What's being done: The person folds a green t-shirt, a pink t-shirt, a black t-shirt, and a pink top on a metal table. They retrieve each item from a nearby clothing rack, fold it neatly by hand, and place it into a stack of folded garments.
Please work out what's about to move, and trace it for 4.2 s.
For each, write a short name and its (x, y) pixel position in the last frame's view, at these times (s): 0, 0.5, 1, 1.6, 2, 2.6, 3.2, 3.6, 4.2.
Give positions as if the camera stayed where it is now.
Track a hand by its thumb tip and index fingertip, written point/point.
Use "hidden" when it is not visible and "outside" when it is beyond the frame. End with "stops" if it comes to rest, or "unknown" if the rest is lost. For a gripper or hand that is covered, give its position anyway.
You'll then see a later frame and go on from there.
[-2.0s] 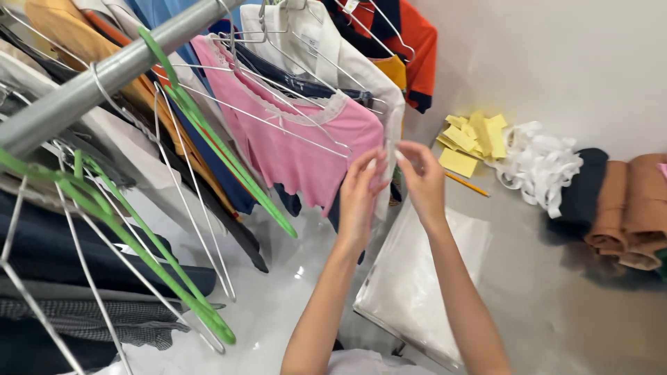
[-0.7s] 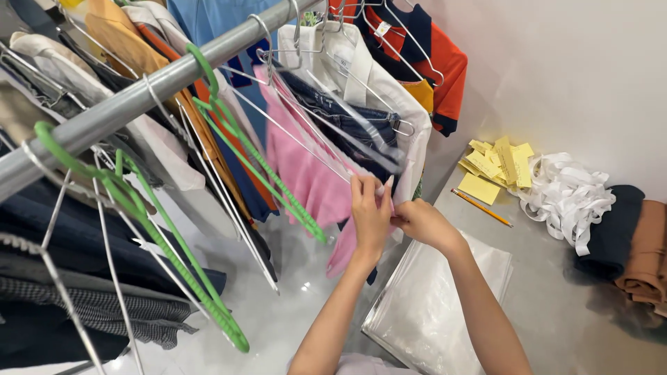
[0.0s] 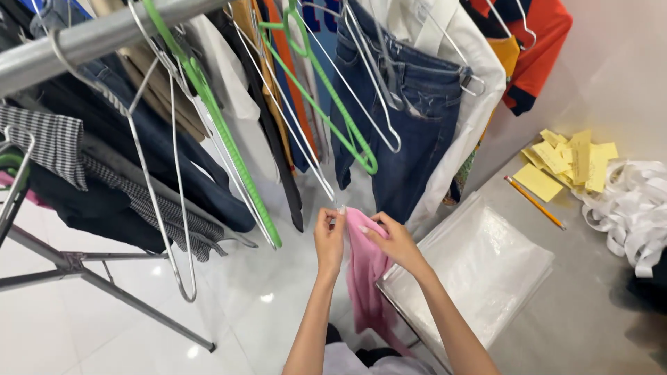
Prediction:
pink long-sleeved top with white lace trim: (367, 266) (342, 337) outside outside outside outside outside outside outside
left hand: (342, 211)/(341, 219) (337, 299)/(330, 290) outside outside outside outside outside outside outside
right hand: (364, 232)/(368, 225) (358, 323)/(358, 314) outside outside outside outside outside outside outside

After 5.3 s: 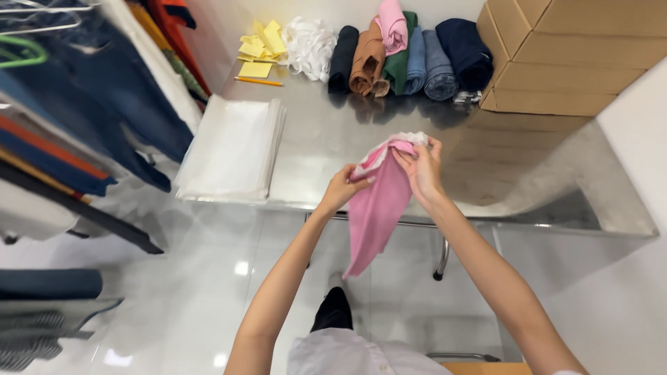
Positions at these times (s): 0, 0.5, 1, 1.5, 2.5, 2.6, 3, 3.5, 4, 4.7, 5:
pink long-sleeved top with white lace trim: (378, 200) (368, 170) (367, 168) (368, 168) (370, 170) (371, 170) (372, 164) (370, 163) (374, 154) stops
left hand: (372, 183)/(365, 169) (352, 111)/(345, 103) (358, 122)/(364, 129) (359, 108)/(343, 108) (370, 139)/(370, 125) (369, 139)/(372, 126) (366, 136)/(367, 121) (362, 143)/(368, 128) (367, 149)/(363, 131) (367, 133)/(369, 129) (367, 144)/(365, 123)
right hand: (414, 146)/(426, 137) (387, 93)/(395, 87) (378, 110)/(381, 103) (382, 115)/(388, 113) (392, 137)/(387, 128) (392, 132)/(391, 127) (383, 133)/(378, 118) (376, 141)/(375, 122) (380, 144)/(374, 118) (379, 140)/(377, 118) (384, 148)/(377, 127)

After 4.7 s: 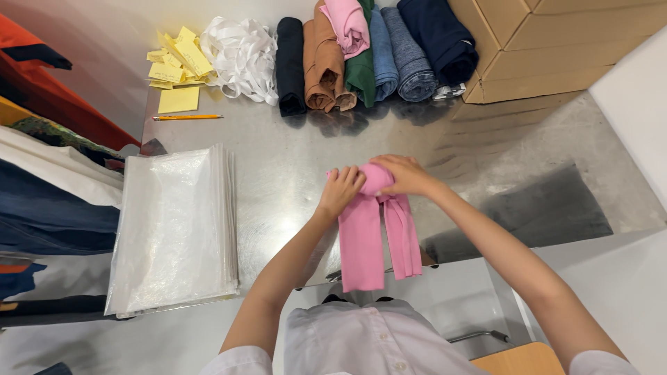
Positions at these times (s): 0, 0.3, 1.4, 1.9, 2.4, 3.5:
pink long-sleeved top with white lace trim: (373, 208) (369, 208) (383, 198) (389, 196) (366, 182) (322, 78)
left hand: (356, 181)/(358, 177) (361, 204)/(352, 174) (384, 195)/(371, 211) (395, 192)/(376, 202) (360, 170)/(362, 185) (328, 63)/(308, 80)
right hand: (377, 195)/(367, 161) (383, 198)/(370, 176) (390, 220)/(380, 191) (398, 208)/(398, 165) (376, 200)/(367, 172) (324, 97)/(344, 71)

